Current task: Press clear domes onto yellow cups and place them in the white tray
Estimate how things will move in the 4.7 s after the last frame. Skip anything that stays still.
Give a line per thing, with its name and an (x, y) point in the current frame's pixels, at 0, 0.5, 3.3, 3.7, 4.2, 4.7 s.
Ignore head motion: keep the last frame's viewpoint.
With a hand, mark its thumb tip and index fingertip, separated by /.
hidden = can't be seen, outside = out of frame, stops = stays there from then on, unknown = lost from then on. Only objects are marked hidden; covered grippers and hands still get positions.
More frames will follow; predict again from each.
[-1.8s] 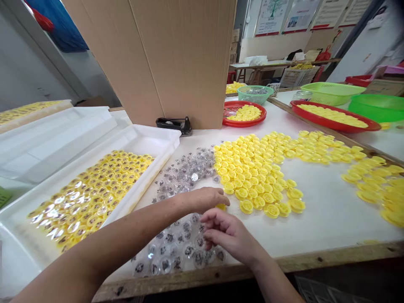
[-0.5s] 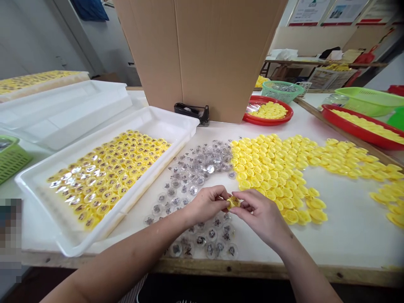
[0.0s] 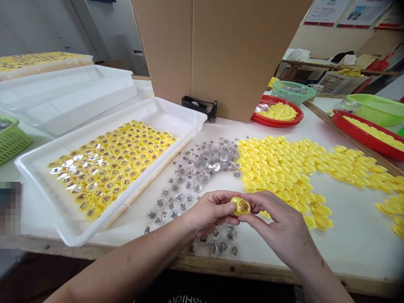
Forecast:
yellow plastic cup: hidden hidden hidden (269, 210) (232, 202) (217, 188)
left hand: (241, 207)/(245, 198) (241, 208)/(241, 196) (182, 128)/(179, 128) (220, 157)/(223, 150) (238, 194)/(240, 195) (219, 182)/(221, 183)
right hand: (244, 210)/(241, 200) (242, 212)/(238, 201) (270, 211)/(268, 205) (277, 216)/(274, 208) (237, 206)/(237, 199) (235, 217)/(225, 217)

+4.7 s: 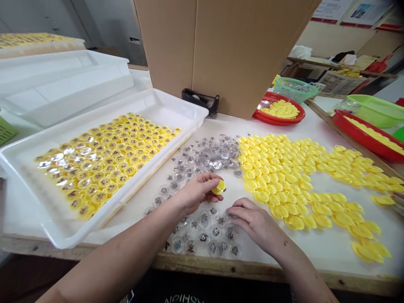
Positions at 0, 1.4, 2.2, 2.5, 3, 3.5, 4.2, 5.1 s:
yellow plastic cup: (218, 187) (231, 200) (236, 198) (238, 200) (239, 203) (240, 205) (237, 203) (235, 198)
clear dome with dark print: hidden (237, 199) (241, 200) (242, 200) (243, 204) (243, 206) (241, 206) hidden
left hand: (221, 180)/(223, 181) (230, 190)/(238, 191) (237, 203)/(239, 191) (240, 207)/(241, 191) (242, 208)/(243, 195) (243, 210)/(243, 198) (246, 215)/(245, 196) (237, 203)/(234, 202)
right hand: (236, 216)/(226, 216) (242, 204)/(237, 195) (242, 207)/(240, 197) (243, 207)/(241, 197) (244, 207)/(243, 201) (240, 211)/(241, 203) (243, 209)/(239, 205) (239, 206)/(237, 196)

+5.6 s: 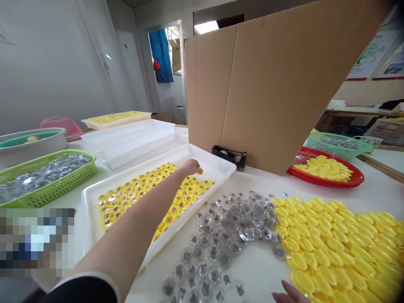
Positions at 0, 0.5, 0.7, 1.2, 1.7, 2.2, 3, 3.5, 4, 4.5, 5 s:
yellow plastic cup: hidden hidden hidden (294, 290) (250, 265) (249, 259) (265, 296) (267, 299) outside outside outside
clear dome with dark print: hidden hidden hidden hidden hidden (267, 269) (271, 295) (273, 300) outside outside outside
left hand: (202, 168)/(199, 168) (205, 178)/(202, 177) (204, 174)/(204, 168) (255, 270)/(259, 261) (244, 253)/(250, 254) (243, 250)/(250, 246) (261, 279)/(273, 288) (265, 283)/(273, 292) (268, 287)/(272, 299) (269, 292)/(273, 297) (270, 291)/outside

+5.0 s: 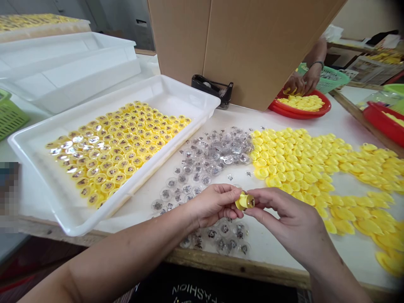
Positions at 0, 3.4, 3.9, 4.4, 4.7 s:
white plastic tray: (121, 146) (121, 146) (121, 132) (108, 139) (112, 141)
left hand: (245, 190)/(245, 199) (171, 148)/(171, 140) (133, 175)/(141, 164) (104, 188)/(108, 179) (100, 188)/(103, 180)
right hand: (250, 207)/(249, 196) (238, 200)/(232, 190) unknown

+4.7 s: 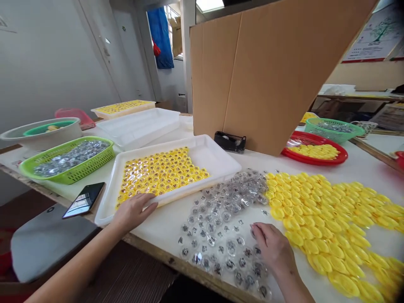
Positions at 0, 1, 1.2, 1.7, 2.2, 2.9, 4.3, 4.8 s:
yellow plastic cup: hidden (295, 242) (282, 242) (265, 222) (257, 220) (262, 222) (261, 228) (265, 227)
clear dome with dark print: hidden hidden (298, 280) (298, 241) (263, 219) (266, 223) (265, 231) (265, 230)
left hand: (155, 203)/(155, 198) (294, 248)/(300, 242) (279, 244)/(287, 240) (262, 228)/(266, 222) (261, 229)/(262, 219) (259, 227)/(266, 217) (269, 236)/(268, 230) (265, 235)/(267, 229)
right hand: (254, 227)/(253, 227) (298, 282)/(287, 281) (299, 279)/(293, 278) (302, 238)/(300, 237) (265, 218)/(261, 215) (272, 225)/(266, 216) (270, 235)/(265, 228) (271, 236)/(270, 232)

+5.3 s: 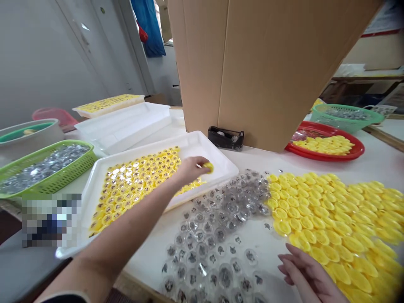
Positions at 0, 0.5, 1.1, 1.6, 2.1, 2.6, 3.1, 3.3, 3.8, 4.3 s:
yellow plastic cup: (208, 167) (192, 168) hidden hidden hidden hidden hidden hidden hidden hidden
yellow plastic cup: hidden hidden hidden (335, 297) (297, 276) (251, 242) (244, 234) (244, 237) (248, 244) (252, 252)
clear dome with dark print: hidden hidden hidden hidden hidden hidden (265, 235) (270, 243) (252, 244) (257, 254)
left hand: (210, 172)/(209, 165) (193, 168)/(195, 167) (191, 177)/(196, 178) (229, 193)/(232, 186) (252, 251)/(261, 248) (257, 261)/(254, 236) (248, 247)/(244, 230) (243, 243)/(248, 230) (249, 248)/(256, 230) (254, 262)/(257, 245)

